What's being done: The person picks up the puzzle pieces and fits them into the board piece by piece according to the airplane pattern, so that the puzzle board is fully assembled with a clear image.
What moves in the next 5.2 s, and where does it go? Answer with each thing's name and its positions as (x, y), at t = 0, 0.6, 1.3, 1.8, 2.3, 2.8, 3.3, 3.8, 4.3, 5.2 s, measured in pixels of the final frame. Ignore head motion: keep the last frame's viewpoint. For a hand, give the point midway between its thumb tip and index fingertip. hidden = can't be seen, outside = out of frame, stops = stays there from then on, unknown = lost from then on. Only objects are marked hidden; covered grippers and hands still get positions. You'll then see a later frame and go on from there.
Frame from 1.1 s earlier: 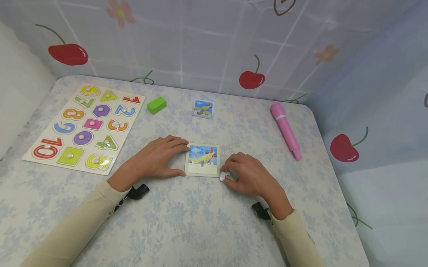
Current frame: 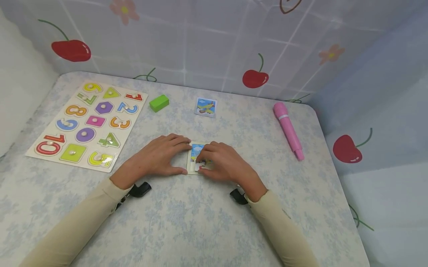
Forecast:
yellow multicolored puzzle piece: hidden hidden hidden (242, 183) (242, 183) (242, 183) (242, 183) (243, 180) (241, 178) (225, 169)
right hand: (200, 167) (196, 168) (197, 167) (207, 164) (224, 164) (236, 168) (242, 178) (243, 182) (240, 179) (226, 172)

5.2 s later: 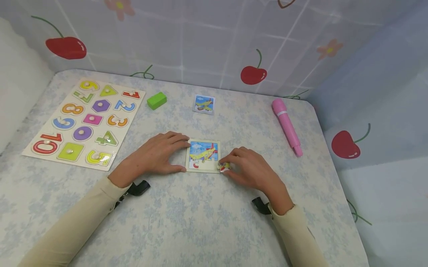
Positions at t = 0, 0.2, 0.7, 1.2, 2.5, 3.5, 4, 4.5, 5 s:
yellow multicolored puzzle piece: (224, 167) (220, 164) (210, 162) (205, 163) stops
right hand: (225, 169) (221, 166) (212, 164) (207, 165) (213, 163) (242, 168) (252, 179) stops

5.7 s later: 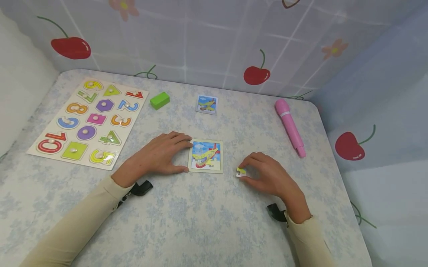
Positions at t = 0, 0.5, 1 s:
yellow and white puzzle piece: (241, 172) (230, 168) (221, 165)
right hand: (243, 175) (232, 170) (223, 168)

